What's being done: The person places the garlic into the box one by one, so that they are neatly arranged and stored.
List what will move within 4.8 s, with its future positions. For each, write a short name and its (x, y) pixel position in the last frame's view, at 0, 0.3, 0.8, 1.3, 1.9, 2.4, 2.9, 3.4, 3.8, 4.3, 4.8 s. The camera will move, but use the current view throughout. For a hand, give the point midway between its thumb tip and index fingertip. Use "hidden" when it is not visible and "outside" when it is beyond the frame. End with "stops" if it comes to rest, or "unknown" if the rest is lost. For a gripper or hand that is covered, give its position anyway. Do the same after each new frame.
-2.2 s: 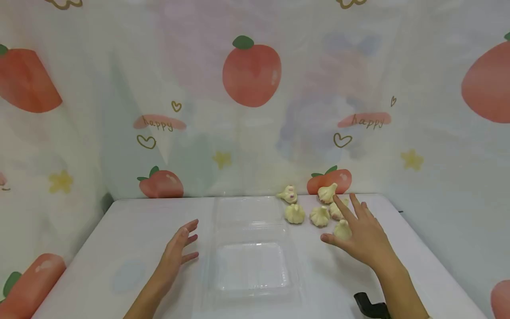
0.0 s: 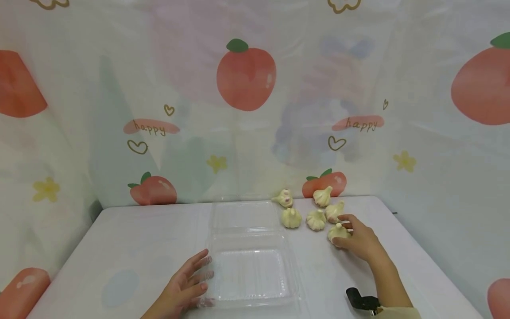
white garlic bulb: (339, 234) (334, 235) (327, 231) (316, 228) (301, 231) (285, 237) (270, 248) (251, 255) (230, 257) (227, 270) (224, 280)
right hand: (343, 229) (339, 231) (331, 228) (319, 224) (305, 229) (289, 237) (274, 248) (255, 255) (236, 258) (231, 271) (228, 280)

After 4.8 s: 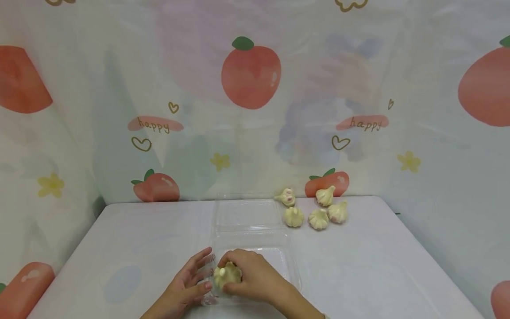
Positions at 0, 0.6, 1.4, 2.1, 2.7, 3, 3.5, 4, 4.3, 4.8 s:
right hand: (231, 278) (230, 282) (230, 280) (237, 270) (252, 249) (259, 241) (278, 226) (294, 217) (300, 214) (307, 213)

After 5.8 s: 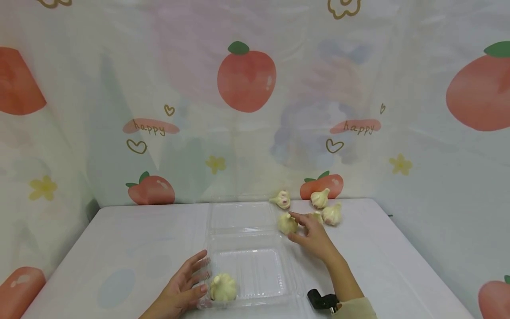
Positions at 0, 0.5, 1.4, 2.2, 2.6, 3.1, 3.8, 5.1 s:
white garlic bulb: (288, 223) (288, 226) (289, 227) (294, 220) (292, 217) (289, 214) (275, 219) (238, 248)
right hand: (297, 224) (296, 229) (297, 226) (301, 221) (299, 218) (296, 216) (283, 222) (245, 250)

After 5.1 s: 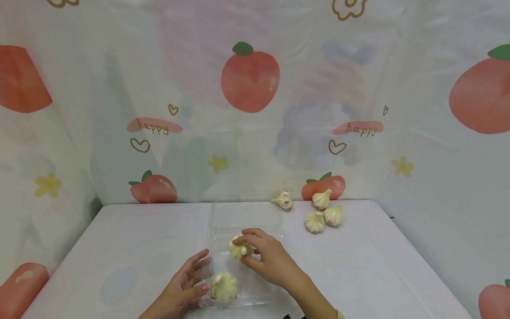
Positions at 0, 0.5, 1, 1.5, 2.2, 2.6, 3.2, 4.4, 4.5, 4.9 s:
white garlic bulb: (240, 247) (232, 260) (230, 262) (227, 260) stops
right hand: (247, 250) (239, 258) (240, 258) (243, 254) (243, 257) (244, 253) (247, 242) (280, 212) (282, 210) (286, 203)

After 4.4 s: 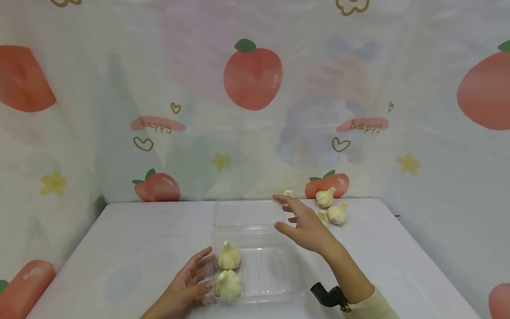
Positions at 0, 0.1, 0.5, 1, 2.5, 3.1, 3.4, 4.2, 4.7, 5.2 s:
white garlic bulb: (287, 194) (287, 194) (287, 194) (287, 199) (294, 203) (297, 199) (298, 202) (300, 217) (296, 224) (285, 233)
right hand: (283, 211) (285, 209) (289, 201) (290, 197) (300, 203) (301, 198) (301, 201) (303, 216) (298, 221) (285, 234)

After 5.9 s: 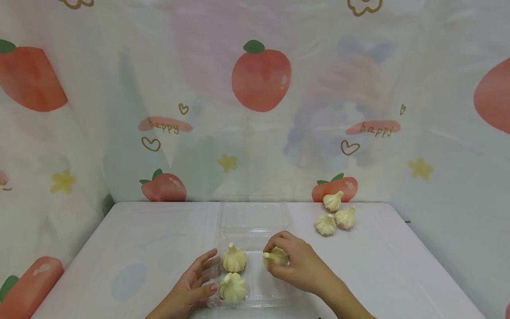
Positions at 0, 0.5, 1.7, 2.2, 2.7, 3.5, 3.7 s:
white garlic bulb: (277, 257) (268, 269) (260, 285) stops
right hand: (278, 261) (268, 273) (264, 284) (260, 278) (269, 263) (297, 231) (302, 227)

